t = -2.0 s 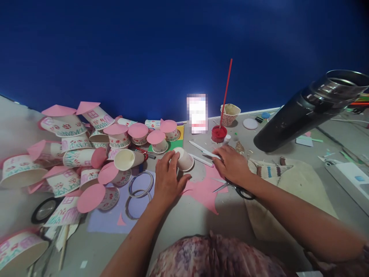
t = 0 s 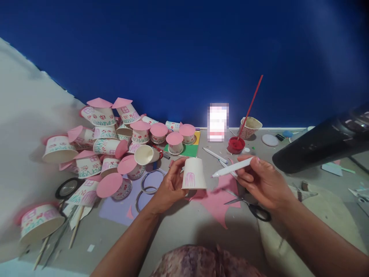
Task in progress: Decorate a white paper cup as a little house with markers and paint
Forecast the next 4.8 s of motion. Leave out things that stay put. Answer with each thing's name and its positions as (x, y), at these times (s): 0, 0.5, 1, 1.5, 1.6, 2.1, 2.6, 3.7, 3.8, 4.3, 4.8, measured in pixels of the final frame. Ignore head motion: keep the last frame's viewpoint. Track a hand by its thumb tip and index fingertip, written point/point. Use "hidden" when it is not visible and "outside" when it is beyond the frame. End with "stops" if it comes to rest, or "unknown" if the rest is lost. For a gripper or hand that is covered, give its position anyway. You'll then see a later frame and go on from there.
white paper cup with pink door and window drawings: (194, 174) (192, 174) (196, 176) (197, 179) stops
white marker with pink end: (233, 168) (234, 157) (236, 167) (234, 169) (234, 169) (233, 169) (232, 169) (235, 170) (235, 169) (235, 169) (238, 168)
left hand: (193, 189)/(189, 159) (193, 188)/(186, 160) (198, 195)/(191, 163) (201, 198)/(193, 164) (201, 199)/(193, 164) (201, 201)/(194, 164) (201, 201)/(193, 163) (199, 200)/(193, 164) (200, 200)/(194, 164) (200, 202)/(193, 164) (199, 203)/(191, 163)
right hand: (251, 157)/(240, 161) (237, 150)/(227, 153) (229, 165)/(226, 165) (226, 168)/(223, 167) (227, 168)/(222, 167) (226, 168)/(222, 167) (226, 169)/(223, 168) (229, 169)/(226, 168) (229, 168)/(225, 168) (229, 169)/(225, 169) (231, 166)/(227, 167)

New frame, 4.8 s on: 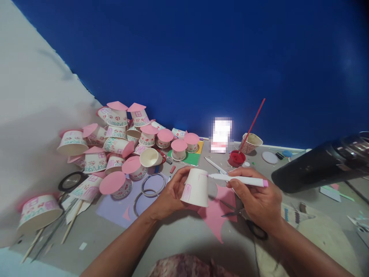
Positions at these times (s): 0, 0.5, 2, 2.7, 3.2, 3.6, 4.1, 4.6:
white marker with pink end: (238, 179) (238, 181) (237, 190) (244, 187) (240, 189) (243, 187) (243, 187) (241, 190)
right hand: (232, 177)/(228, 177) (231, 179)/(228, 180) (231, 186)/(227, 188) (236, 184)/(232, 185) (232, 187)/(228, 188) (236, 183)/(231, 186) (235, 184)/(230, 186) (233, 187)/(229, 192)

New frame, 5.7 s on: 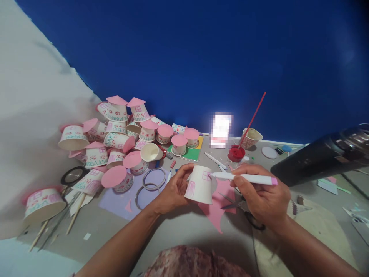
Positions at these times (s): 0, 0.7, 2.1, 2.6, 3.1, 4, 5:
white paper cup with pink door and window drawings: (199, 185) (200, 175) (187, 168) (179, 167) (187, 171) (189, 174) (189, 176)
white marker with pink end: (243, 178) (235, 165) (262, 165) (230, 171) (226, 186) (223, 188) (227, 192)
left hand: (201, 207)/(197, 169) (197, 193)/(187, 159) (184, 181)/(187, 154) (179, 178)/(174, 150) (185, 185)/(180, 155) (187, 186)/(183, 158) (190, 188)/(184, 158)
right hand: (236, 174)/(232, 177) (216, 182)/(221, 166) (256, 164)/(242, 159) (218, 171)/(217, 169) (212, 183)/(208, 184) (212, 184)/(207, 188) (216, 185)/(209, 190)

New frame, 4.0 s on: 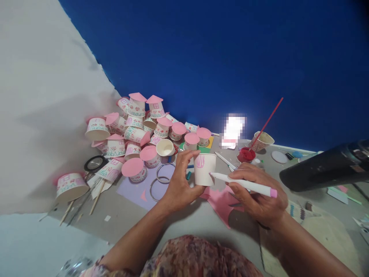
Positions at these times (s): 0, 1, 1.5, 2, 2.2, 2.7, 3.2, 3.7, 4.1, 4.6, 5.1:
white marker with pink end: (243, 184) (247, 187) (245, 186) (249, 185) (247, 185) (251, 186) (254, 185) (253, 193) (251, 197) (254, 196) (253, 194)
left hand: (202, 181)/(201, 154) (204, 183)/(202, 154) (204, 185)/(202, 155) (205, 184)/(203, 155) (206, 185)/(202, 155) (208, 185)/(201, 155) stops
right hand: (231, 179)/(227, 183) (235, 181)/(230, 184) (233, 181)/(229, 186) (237, 180)/(231, 184) (235, 180)/(230, 184) (238, 180)/(233, 186) (240, 180)/(236, 185) (240, 186)/(235, 191) (238, 190)/(231, 193) (239, 189)/(236, 198) (239, 186)/(234, 194)

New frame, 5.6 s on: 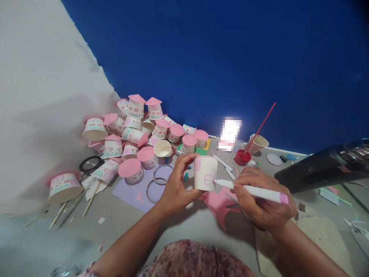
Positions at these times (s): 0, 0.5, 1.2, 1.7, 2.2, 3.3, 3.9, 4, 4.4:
white paper cup with pink door and window drawings: (205, 173) (208, 176) (206, 174) (206, 174) (207, 173) (201, 191) (207, 172) stops
white marker with pink end: (251, 190) (252, 191) (249, 194) (249, 194) (258, 187) (218, 171) (223, 160) (222, 161) (252, 176)
left hand: (206, 188)/(198, 156) (205, 189)/(202, 159) (205, 188)/(201, 157) (206, 188)/(200, 157) (206, 188)/(200, 157) (200, 169)/(222, 177) (197, 199)/(199, 151) (201, 194)/(200, 155) (198, 185)/(199, 154)
right hand: (236, 182)/(233, 191) (237, 183)/(233, 189) (235, 187)/(230, 195) (236, 186)/(232, 197) (240, 181)/(239, 189) (214, 218)/(204, 166) (214, 191)/(213, 157) (213, 192)/(211, 156) (238, 178)/(232, 169)

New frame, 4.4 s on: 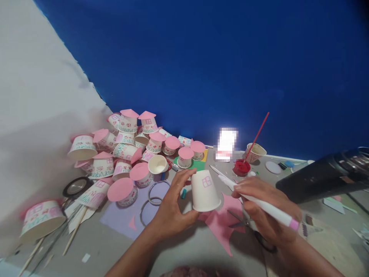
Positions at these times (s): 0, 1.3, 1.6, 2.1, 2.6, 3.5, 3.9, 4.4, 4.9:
white paper cup with pink door and window drawings: (205, 191) (209, 197) (209, 197) (210, 198) (210, 198) (209, 197) (210, 202) (210, 204) (210, 194)
white marker with pink end: (258, 201) (249, 206) (252, 206) (253, 205) (257, 202) (266, 196) (254, 200) (252, 201) (273, 192)
left hand: (199, 207)/(198, 171) (201, 210)/(204, 180) (201, 210)/(205, 181) (200, 210)/(205, 181) (201, 210)/(205, 182) (204, 214)/(203, 178) (202, 219)/(208, 184) (202, 220)/(209, 186) (209, 217)/(201, 180)
right hand: (242, 201)/(235, 193) (237, 200)/(231, 201) (240, 200)/(233, 201) (242, 200)/(236, 201) (245, 194)/(239, 197) (251, 190)/(246, 192) (241, 195)/(236, 200) (239, 197)/(233, 202) (255, 188)/(250, 184)

